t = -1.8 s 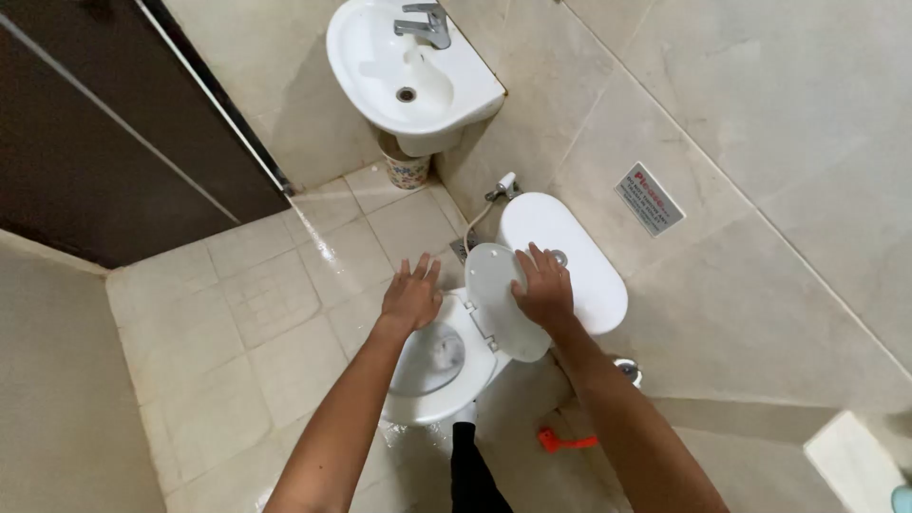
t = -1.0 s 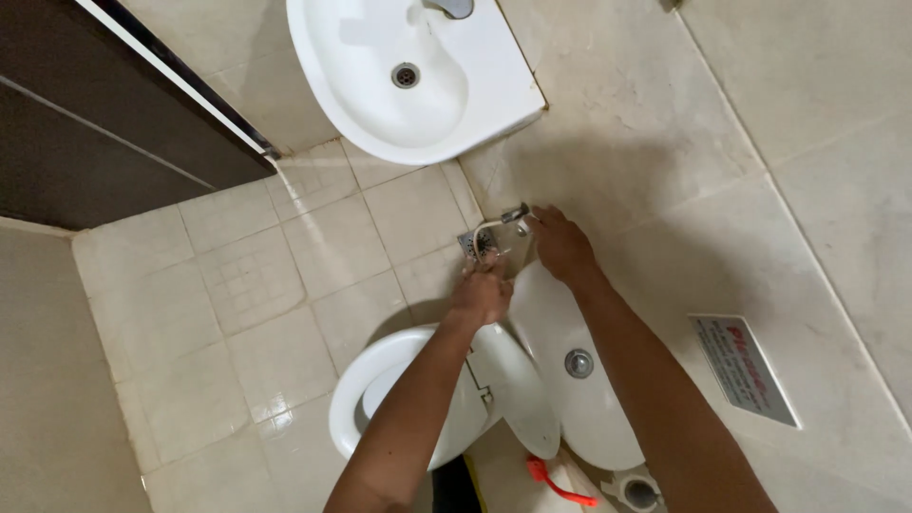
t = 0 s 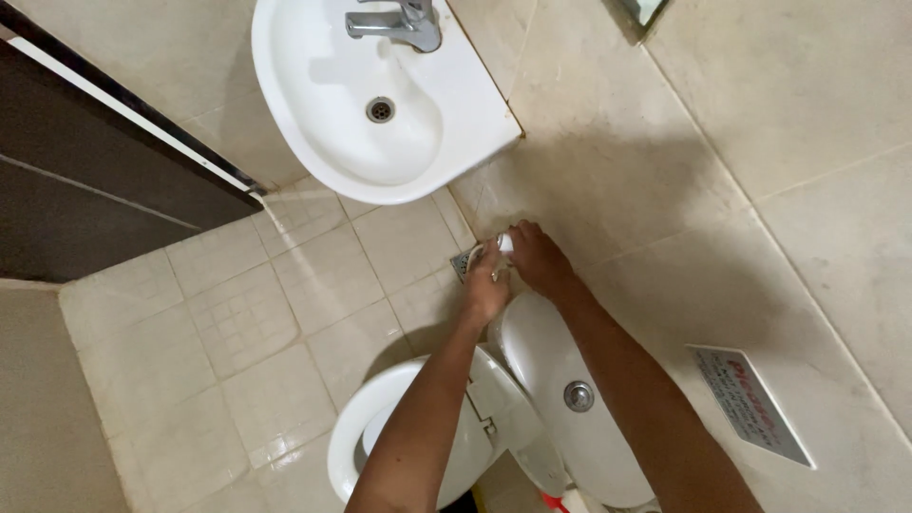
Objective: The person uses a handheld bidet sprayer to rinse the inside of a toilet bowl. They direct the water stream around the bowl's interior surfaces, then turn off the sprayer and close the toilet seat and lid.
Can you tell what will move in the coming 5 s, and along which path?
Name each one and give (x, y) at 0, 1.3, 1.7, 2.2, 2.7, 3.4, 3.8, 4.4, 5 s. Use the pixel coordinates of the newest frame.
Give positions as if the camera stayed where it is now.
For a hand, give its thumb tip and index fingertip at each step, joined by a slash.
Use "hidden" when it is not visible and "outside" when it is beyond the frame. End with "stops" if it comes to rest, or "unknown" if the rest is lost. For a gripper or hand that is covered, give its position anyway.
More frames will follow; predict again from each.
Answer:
white handheld bidet sprayer: (506, 244) outside outside outside outside outside outside outside outside
left hand: (506, 269)/(491, 234) outside outside outside outside outside outside outside outside
right hand: (507, 256)/(511, 233) outside/(424, 473) outside outside outside outside outside outside outside

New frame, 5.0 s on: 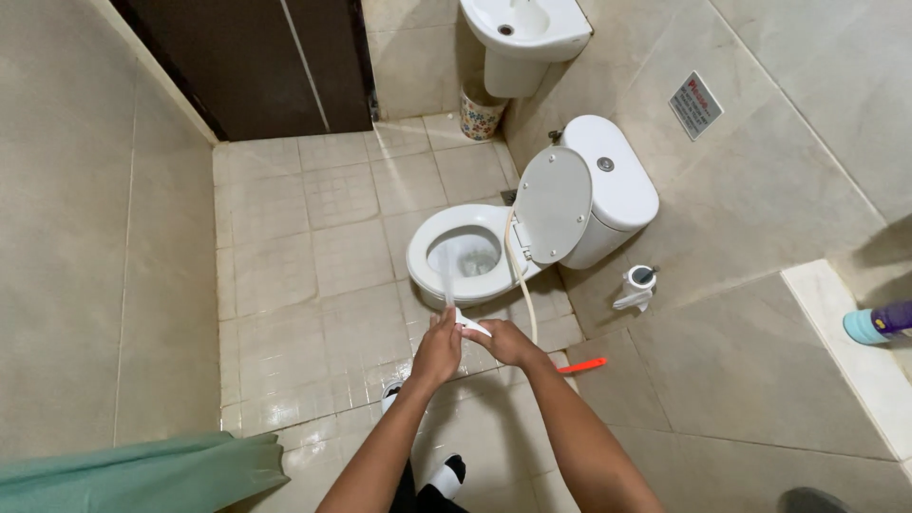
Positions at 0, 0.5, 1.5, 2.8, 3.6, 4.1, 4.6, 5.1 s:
white handheld bidet sprayer: (469, 323) (439, 328) (456, 334) (536, 309) (515, 266) (477, 249) (440, 247) (428, 255)
left hand: (457, 326)/(453, 306) (428, 333)/(423, 313) (443, 335)/(441, 317) (520, 310)/(522, 290) (501, 269)/(503, 252) (462, 252)/(466, 235) (425, 251)/(427, 235) (413, 260)/(415, 242)
right hand: (465, 334)/(468, 332) (434, 339)/(442, 342) (449, 342)/(468, 350) (528, 314)/(541, 323) (506, 267)/(522, 278) (466, 249)/(483, 262) (428, 247)/(448, 261) (416, 258)/(435, 269)

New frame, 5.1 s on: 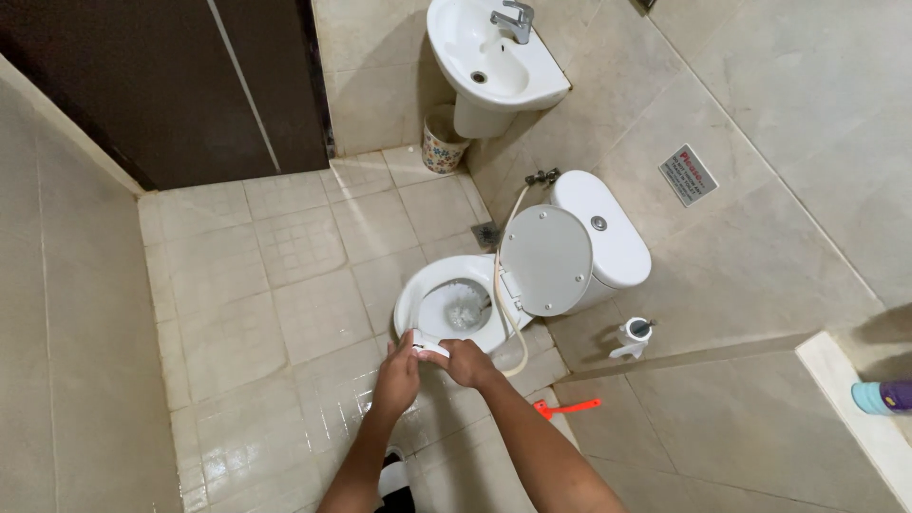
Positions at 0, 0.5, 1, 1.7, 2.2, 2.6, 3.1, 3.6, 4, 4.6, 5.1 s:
white handheld bidet sprayer: (429, 345) (444, 376) (501, 405) (572, 416) (601, 403) (619, 396) (625, 389) (607, 391) (601, 393) (582, 393) (554, 377)
left hand: (413, 352)/(411, 329) (425, 386)/(423, 358) (487, 420)/(483, 388) (558, 429)/(550, 395) (584, 413)/(579, 379) (599, 408)/(598, 375) (609, 405)/(610, 369) (594, 400)/(591, 368) (592, 402)/(590, 370) (573, 397)/(569, 371) (542, 383)/(536, 357)
right hand: (420, 356)/(437, 358) (438, 387)/(450, 386) (501, 422)/(509, 413) (570, 435)/(571, 421) (598, 421)/(602, 415) (620, 416)/(621, 406) (622, 406)/(624, 395) (608, 406)/(607, 399) (599, 404)/(597, 401) (582, 401)/(576, 403) (554, 387)/(550, 384)

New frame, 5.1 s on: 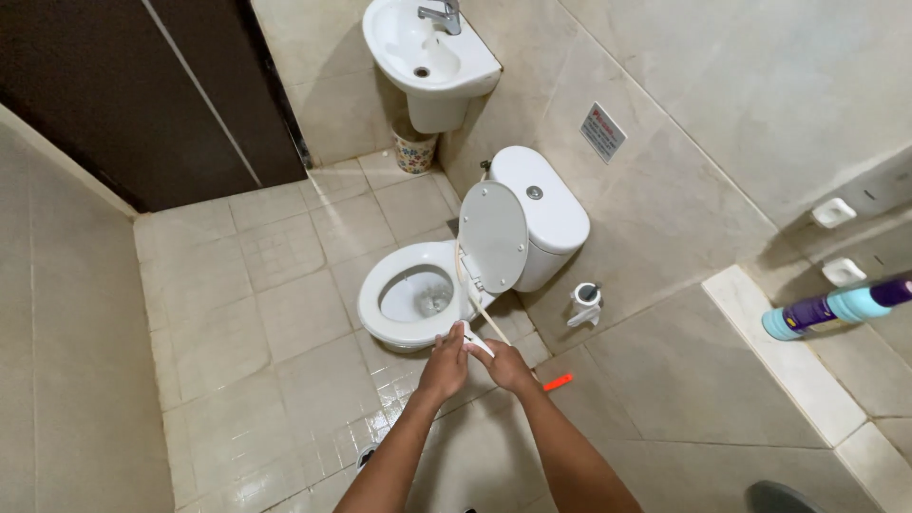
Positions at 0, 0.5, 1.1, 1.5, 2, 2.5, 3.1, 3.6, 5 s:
white handheld bidet sprayer: (475, 339) (427, 321) (414, 307) (416, 307) (434, 309) (464, 312) (492, 313) (473, 314) (446, 395)
left hand: (464, 347)/(460, 322) (413, 329)/(411, 306) (402, 317)/(402, 293) (404, 315)/(404, 292) (424, 316)/(424, 294) (453, 319)/(448, 297) (485, 321)/(473, 300) (468, 326)/(451, 305) (442, 410)/(422, 385)
right hand: (468, 346)/(472, 347) (419, 327)/(425, 329) (405, 312)/(419, 323) (405, 312)/(418, 319) (424, 315)/(437, 319) (457, 317)/(463, 319) (491, 320)/(489, 322) (475, 322)/(470, 323) (446, 410)/(448, 400)

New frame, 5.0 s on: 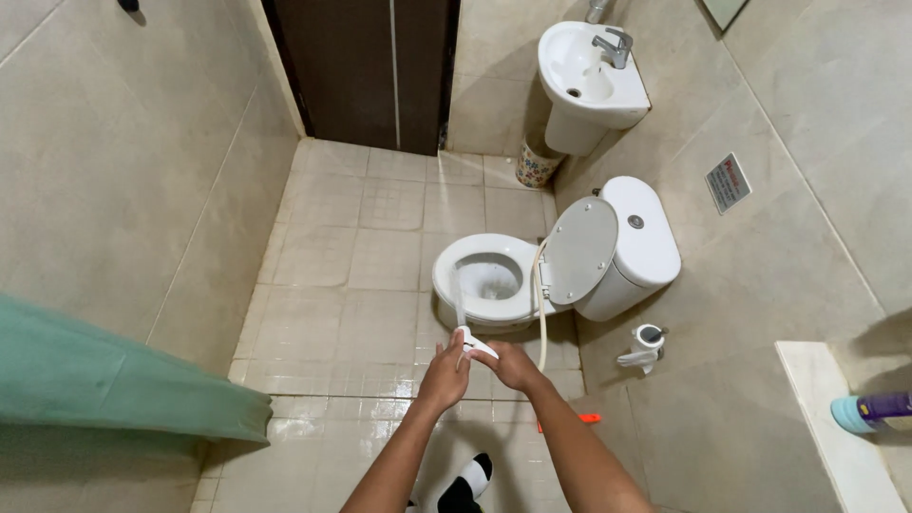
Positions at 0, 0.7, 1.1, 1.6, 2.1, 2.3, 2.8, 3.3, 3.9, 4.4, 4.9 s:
white handheld bidet sprayer: (476, 345) (486, 368) (502, 367) (522, 366) (532, 366) (530, 364) (515, 361) (490, 356) (468, 349) (510, 359) (543, 359)
left hand: (467, 354)/(459, 329) (476, 380)/(471, 351) (491, 378)/(487, 350) (511, 375)/(507, 347) (522, 374)/(518, 346) (520, 372)/(516, 345) (505, 370)/(500, 343) (480, 366)/(475, 340) (458, 361)/(452, 334) (499, 369)/(495, 342) (533, 366)/(528, 341)
right hand: (471, 354)/(476, 352) (482, 377)/(491, 383) (498, 377)/(509, 386) (517, 375)/(520, 379) (527, 374)/(533, 382) (525, 371)/(529, 380) (511, 370)/(516, 374) (486, 366)/(493, 373) (462, 360)/(471, 364) (505, 367)/(508, 370) (538, 365)/(546, 375)

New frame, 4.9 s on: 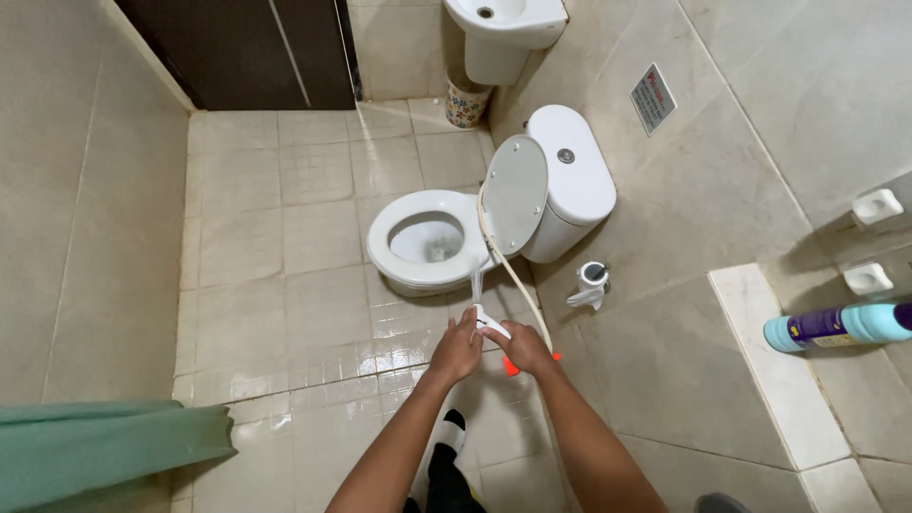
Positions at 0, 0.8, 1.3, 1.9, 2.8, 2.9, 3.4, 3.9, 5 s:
white handheld bidet sprayer: (489, 322) (521, 267) (520, 279) (473, 311) (363, 321) (356, 319) (362, 310) (401, 308) (517, 302)
left hand: (479, 332)/(471, 305) (516, 273)/(505, 247) (517, 285)/(506, 260) (470, 315)/(462, 292) (355, 332)/(347, 307) (349, 329)/(341, 304) (355, 322)/(346, 294) (396, 319)/(390, 292) (515, 308)/(508, 283)
right hand: (483, 331)/(494, 336) (519, 274)/(521, 278) (518, 287)/(519, 283) (471, 316)/(477, 328) (358, 330)/(376, 339) (352, 328)/(369, 335) (355, 321)/(376, 327) (393, 319)/(408, 322) (514, 310)/(513, 312)

